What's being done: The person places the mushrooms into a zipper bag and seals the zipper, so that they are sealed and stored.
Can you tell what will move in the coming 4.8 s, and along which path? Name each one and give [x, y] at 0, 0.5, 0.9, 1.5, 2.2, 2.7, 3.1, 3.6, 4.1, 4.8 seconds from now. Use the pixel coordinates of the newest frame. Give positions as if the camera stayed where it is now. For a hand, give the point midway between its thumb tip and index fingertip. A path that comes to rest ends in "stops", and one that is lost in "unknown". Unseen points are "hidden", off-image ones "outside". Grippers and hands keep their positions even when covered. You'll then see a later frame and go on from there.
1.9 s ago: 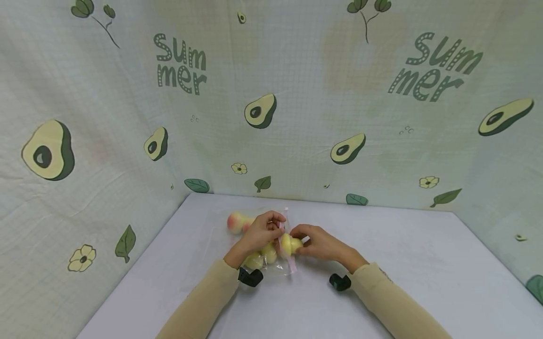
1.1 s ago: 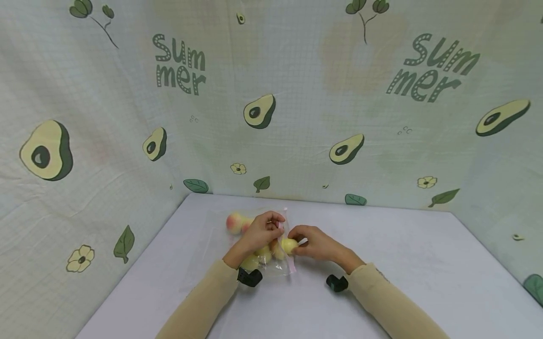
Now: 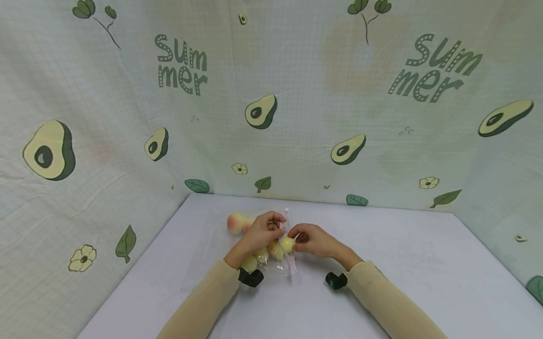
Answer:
yellow toy mushroom with reddish cap: [281, 248] [279, 248] [277, 248] [273, 249] [272, 250] stops
right hand: [292, 247] [291, 248] [291, 248] [288, 248] [291, 249] [292, 250] [291, 250] [295, 245] [302, 236] [307, 232]

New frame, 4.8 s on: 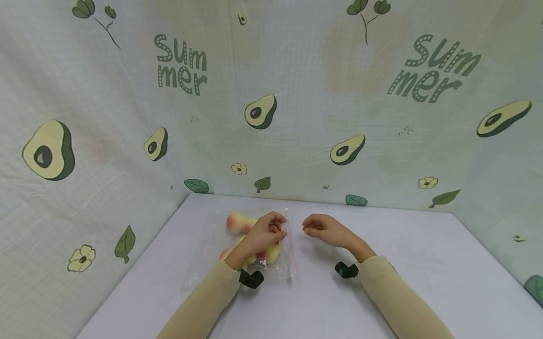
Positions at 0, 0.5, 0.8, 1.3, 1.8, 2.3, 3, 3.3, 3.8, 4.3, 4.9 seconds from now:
left hand: [287, 232] [288, 232] [287, 230] [284, 226] [278, 214] [279, 210] [282, 205] [281, 205] [281, 207] [282, 205] [286, 209]
right hand: [306, 232] [308, 232] [309, 232] [307, 233] [303, 228] [297, 221] [289, 211] stops

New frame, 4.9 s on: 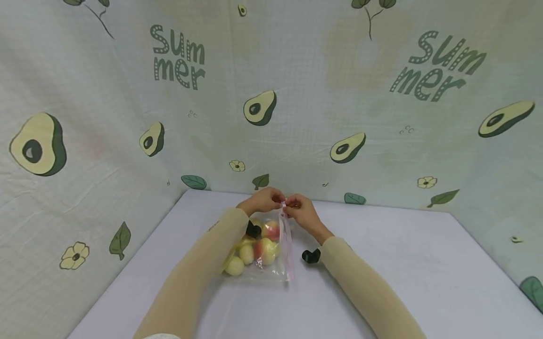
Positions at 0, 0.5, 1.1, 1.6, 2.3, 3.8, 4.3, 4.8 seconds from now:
right hand: [287, 208] [288, 209] [287, 211] [289, 211] [286, 217] [287, 228] stops

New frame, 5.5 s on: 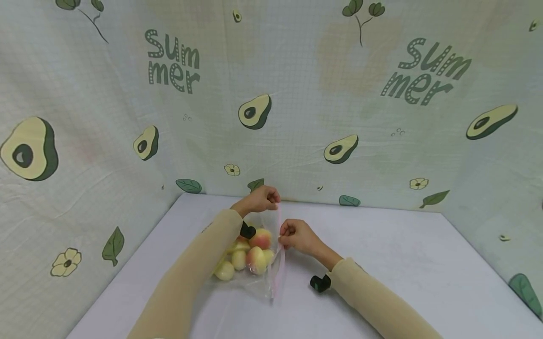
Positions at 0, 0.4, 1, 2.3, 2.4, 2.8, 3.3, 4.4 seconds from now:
right hand: [281, 241] [281, 246] [281, 251] [280, 261] [279, 261] [279, 265] [279, 269] [278, 280]

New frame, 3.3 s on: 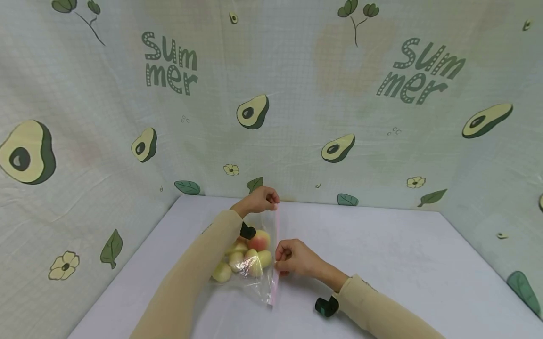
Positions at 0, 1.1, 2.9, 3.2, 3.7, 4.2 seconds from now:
right hand: [278, 269] [276, 280] [275, 297] stops

